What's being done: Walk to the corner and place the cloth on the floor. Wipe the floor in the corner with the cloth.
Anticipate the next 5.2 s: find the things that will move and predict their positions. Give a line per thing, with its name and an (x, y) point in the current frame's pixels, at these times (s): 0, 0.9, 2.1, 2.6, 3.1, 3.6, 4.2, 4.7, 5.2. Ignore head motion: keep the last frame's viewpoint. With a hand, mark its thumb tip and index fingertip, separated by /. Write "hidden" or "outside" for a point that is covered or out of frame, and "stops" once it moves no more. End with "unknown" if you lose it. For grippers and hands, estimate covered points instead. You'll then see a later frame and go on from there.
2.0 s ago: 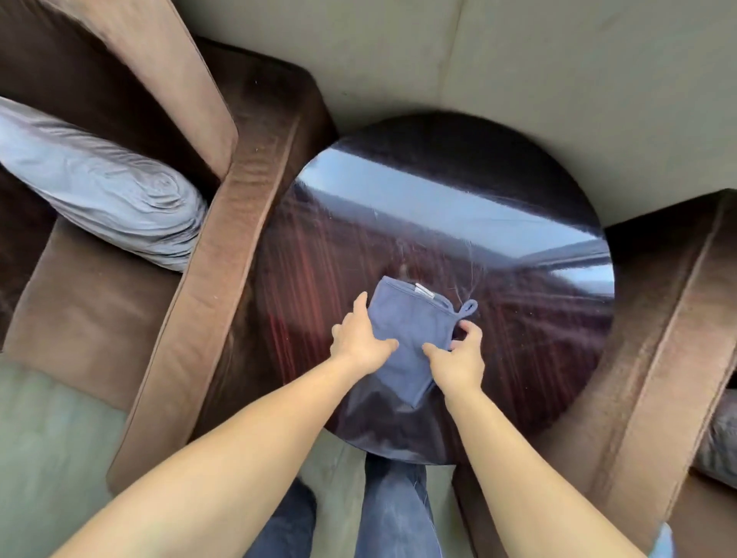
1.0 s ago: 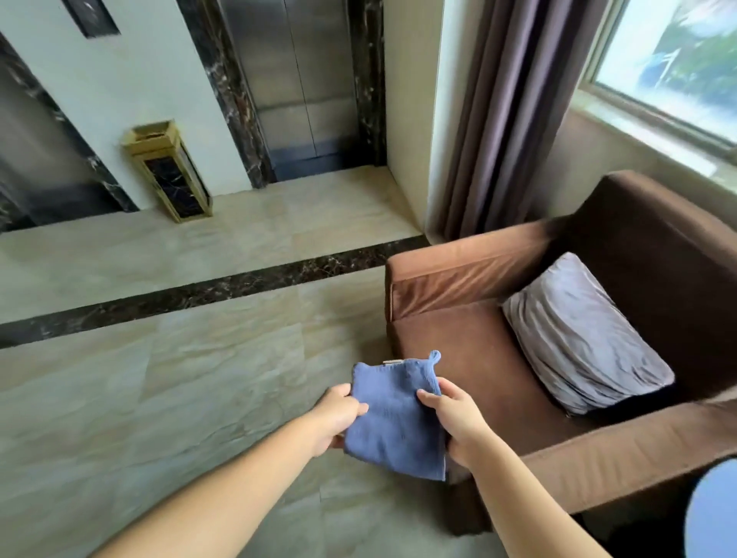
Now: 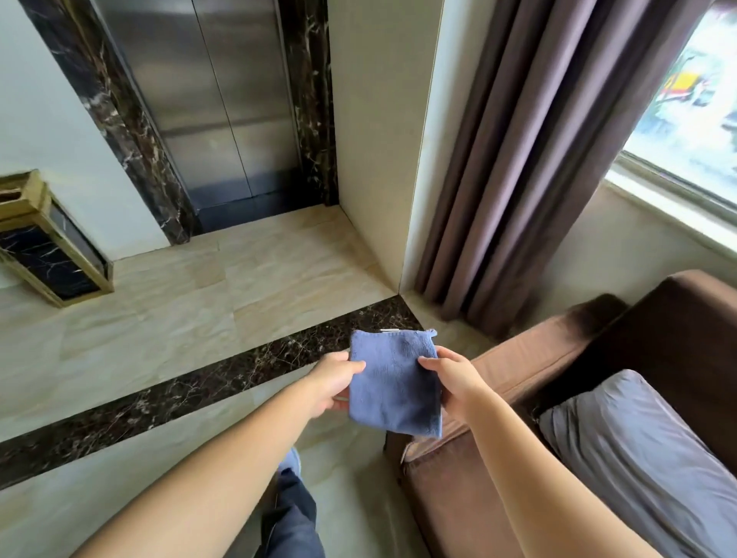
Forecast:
blue folded cloth: (395, 381) (376, 233) (369, 270) (376, 283) (354, 252) (372, 275) (358, 252) (364, 260) (343, 230)
left hand: (362, 365)/(368, 367) (365, 230)/(364, 228) (349, 270)/(344, 265) (346, 271)/(341, 264) (346, 270)/(340, 264) (350, 271)/(342, 264) (349, 270)/(342, 263) (340, 247)/(334, 242) (326, 234)/(320, 228)
right hand: (418, 363)/(410, 353) (390, 237)/(387, 229) (362, 273)/(362, 268) (368, 288)/(371, 280) (346, 257)/(346, 251) (362, 282)/(365, 272) (349, 256)/(350, 250) (354, 263)/(357, 261) (336, 234)/(338, 227)

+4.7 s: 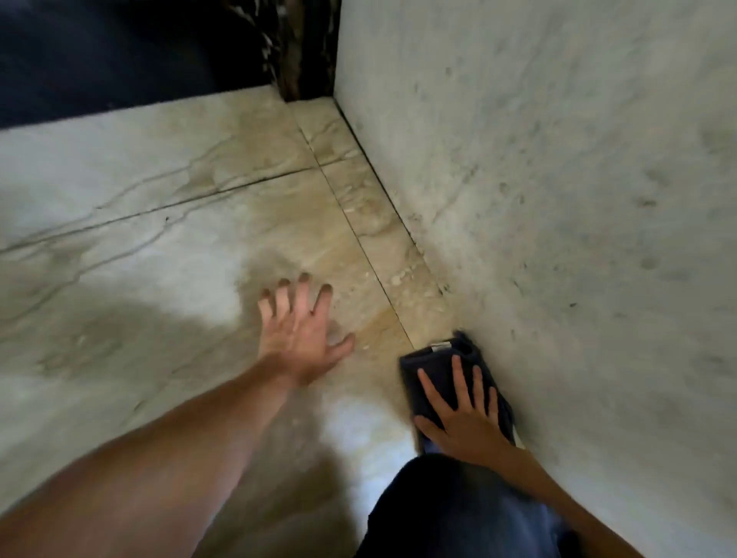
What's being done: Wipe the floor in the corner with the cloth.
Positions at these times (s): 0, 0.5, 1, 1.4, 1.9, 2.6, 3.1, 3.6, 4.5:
blue folded cloth: (454, 397) (360, 223) (354, 219) (325, 156) (325, 167) (324, 185) (243, 111) (189, 37) (179, 64)
left hand: (354, 334)/(322, 289) (286, 237)/(263, 202) (286, 237)/(264, 204) (285, 239)/(262, 203) (286, 240)/(264, 205) (269, 210)/(247, 197) (169, 128)/(124, 117) (164, 123)/(122, 117) (167, 133)/(130, 129)
right hand: (413, 412)/(416, 375) (327, 232)/(332, 198) (329, 251)/(323, 210) (294, 176)/(297, 144) (298, 188)/(302, 159) (295, 206)/(299, 183) (223, 138)/(214, 112) (163, 57)/(160, 37) (165, 98)/(154, 72)

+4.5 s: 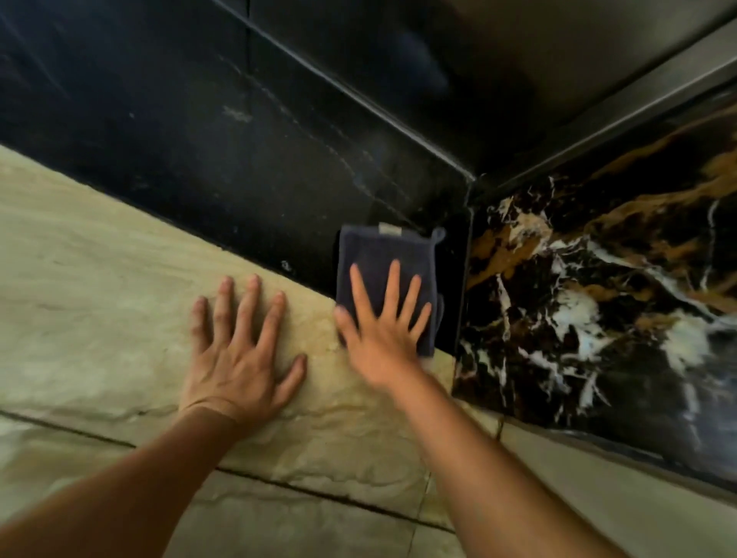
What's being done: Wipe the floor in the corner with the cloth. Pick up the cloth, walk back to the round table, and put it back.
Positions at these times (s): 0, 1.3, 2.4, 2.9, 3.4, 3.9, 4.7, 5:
blue folded cloth: (388, 289) outside hidden hidden hidden hidden hidden hidden
left hand: (301, 359)/(273, 298) outside unknown
right hand: (339, 308)/(357, 268) outside unknown

